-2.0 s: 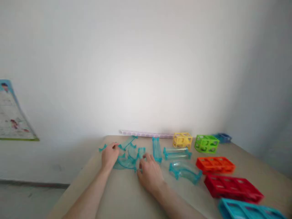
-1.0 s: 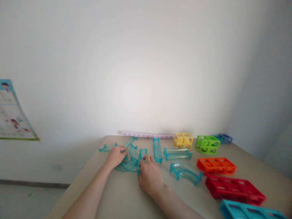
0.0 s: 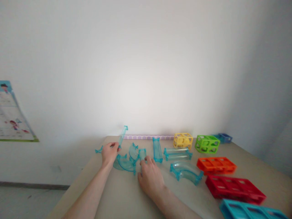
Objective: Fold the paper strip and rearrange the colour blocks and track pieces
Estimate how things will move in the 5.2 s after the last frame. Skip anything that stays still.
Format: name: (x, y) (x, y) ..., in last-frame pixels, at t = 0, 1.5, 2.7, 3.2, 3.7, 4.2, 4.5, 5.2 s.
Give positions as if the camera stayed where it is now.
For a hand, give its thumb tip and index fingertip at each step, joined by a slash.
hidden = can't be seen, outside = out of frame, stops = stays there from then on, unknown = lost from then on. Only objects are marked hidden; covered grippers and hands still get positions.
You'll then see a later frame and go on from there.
straight teal track piece: (122, 137) (141, 152) (143, 151) stops
straight teal track piece: (142, 155) (147, 147) (144, 153) stops
curved teal track piece: (133, 151) (133, 151) (133, 151) (133, 151) (124, 152) (116, 139) (116, 141) (131, 146)
curved teal track piece: (126, 163) (126, 163) (126, 163) (126, 163) (126, 163) (122, 167) (125, 163) (133, 159)
left hand: (118, 143)/(119, 145) (140, 166)/(145, 164) (133, 154)/(131, 160) (128, 154)/(125, 162) (125, 156)/(122, 156) (117, 143)/(118, 142) (116, 146)/(117, 144) (131, 155)/(134, 154)
right hand: (143, 171)/(141, 166) (147, 153)/(146, 161) (145, 156)/(144, 161) (144, 165)/(147, 153) (125, 190)/(121, 179) (132, 173)/(134, 177) (133, 166)/(137, 175) (135, 163)/(138, 170)

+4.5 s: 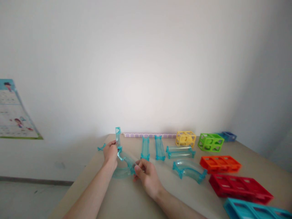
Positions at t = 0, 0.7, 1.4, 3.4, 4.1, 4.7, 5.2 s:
curved teal track piece: (118, 138) (135, 143) hidden (138, 160) (141, 151) (139, 152) (128, 147)
curved teal track piece: (127, 161) (135, 157) (138, 155) (145, 165) (140, 155) (138, 155) (128, 149)
curved teal track piece: (121, 174) (121, 174) (121, 174) (121, 174) (121, 174) (121, 174) (128, 172)
left hand: (118, 144)/(119, 142) (134, 153)/(136, 152) unknown
right hand: (135, 164)/(139, 173) (138, 161)/(140, 167) (136, 165)/(140, 175) (148, 152)/(143, 168) (139, 162)/(140, 162) (141, 159)/(143, 167) (136, 175)/(132, 170)

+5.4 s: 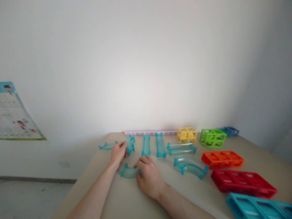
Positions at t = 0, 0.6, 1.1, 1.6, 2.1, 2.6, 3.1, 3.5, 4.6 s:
curved teal track piece: (130, 172) (130, 176) (128, 176) (131, 168) (140, 169) (133, 168) (135, 176) (131, 160) (137, 160)
curved teal track piece: (108, 146) (109, 145) (110, 136) (116, 141) (140, 154) (133, 156) (135, 164) (129, 155) (135, 156)
left hand: (129, 142)/(128, 143) (116, 149)/(117, 141) (112, 136)/(112, 134) (113, 135)/(115, 138) (142, 152)/(142, 151) (137, 143)/(138, 148) (142, 149)/(141, 150) (133, 139)/(134, 141) (135, 139)/(139, 143)
right hand: (139, 173)/(133, 169) (134, 184)/(132, 174) (134, 184)/(131, 175) (137, 163)/(135, 166) (146, 153)/(145, 162) (145, 164)/(134, 161) (141, 171)/(131, 170) (141, 161)/(139, 151) (137, 165)/(139, 163)

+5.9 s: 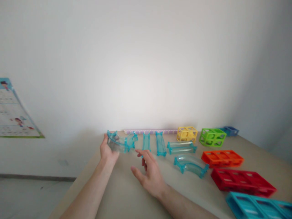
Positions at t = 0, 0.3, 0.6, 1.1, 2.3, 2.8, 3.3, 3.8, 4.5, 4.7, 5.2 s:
purple and white segmented strip: (151, 131) (151, 131) (151, 131) (151, 131) (151, 131) (151, 131) (153, 130) (158, 69) (199, 137) (207, 139) (191, 133)
curved teal track piece: (119, 144) (106, 141) (117, 144) (119, 144) (118, 148) stops
curved teal track piece: (118, 141) (105, 139) (116, 143) (118, 142) (117, 146) stops
left hand: (103, 132)/(110, 134) (96, 137)/(100, 137) (111, 140)/(110, 139) (115, 142)/(116, 137) (131, 153)/(131, 158) (132, 154)/(132, 158) (133, 156)/(134, 160) (136, 150)/(139, 150) (153, 157)/(154, 155) (153, 160)/(155, 161) (150, 157)/(153, 166)
right hand: (134, 168)/(136, 151) (135, 169)/(133, 157) (136, 172)/(131, 164) (136, 173)/(130, 172) unknown

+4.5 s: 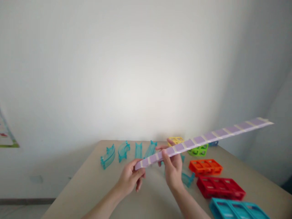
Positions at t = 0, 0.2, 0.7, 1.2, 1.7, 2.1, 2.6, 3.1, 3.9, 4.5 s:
purple and white segmented strip: (185, 147) (191, 148) (179, 143) (188, 142) (194, 145) (178, 141) (191, 150) (184, 145) (164, 149) (172, 148)
left hand: (145, 166)/(145, 164) (145, 169)/(146, 170) (142, 167)/(144, 176) (144, 167)/(145, 172) (143, 166)/(144, 169) (144, 171)/(146, 164) (145, 164)/(145, 160) (143, 163)/(142, 173) (139, 173)/(142, 185) (143, 167)/(142, 176)
right hand: (165, 149)/(168, 141) (149, 162)/(152, 152) (149, 163)/(151, 156) (148, 160)/(152, 156) (149, 159)/(152, 156) (149, 157)/(152, 157) (148, 159)/(151, 157) (148, 162)/(151, 158) (149, 168)/(145, 164) (148, 164)/(149, 159)

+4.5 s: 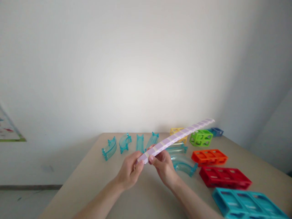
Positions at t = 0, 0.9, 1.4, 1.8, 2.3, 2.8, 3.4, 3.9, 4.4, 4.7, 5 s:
purple and white segmented strip: (174, 139) (189, 155) (170, 139) (169, 139) (188, 158) (185, 142) (157, 141) (161, 135) (170, 138) (176, 140) (163, 141)
left hand: (144, 159)/(143, 167) (140, 148)/(144, 163) (142, 149)/(147, 166) (147, 160)/(147, 162) (145, 151)/(146, 163) (143, 153)/(144, 162) (140, 161)/(150, 178) (148, 166)/(145, 175) (147, 159)/(148, 167) (143, 155)/(148, 163) (144, 159)/(152, 170)
right hand: (149, 156)/(150, 151) (150, 153)/(152, 148) (152, 154)/(148, 152) (151, 152)/(150, 150) (149, 153)/(152, 147) (149, 155)/(152, 147) (151, 156)/(145, 152) (147, 159)/(146, 152) (149, 158)/(149, 150) (155, 153)/(151, 148) (156, 153)/(150, 147)

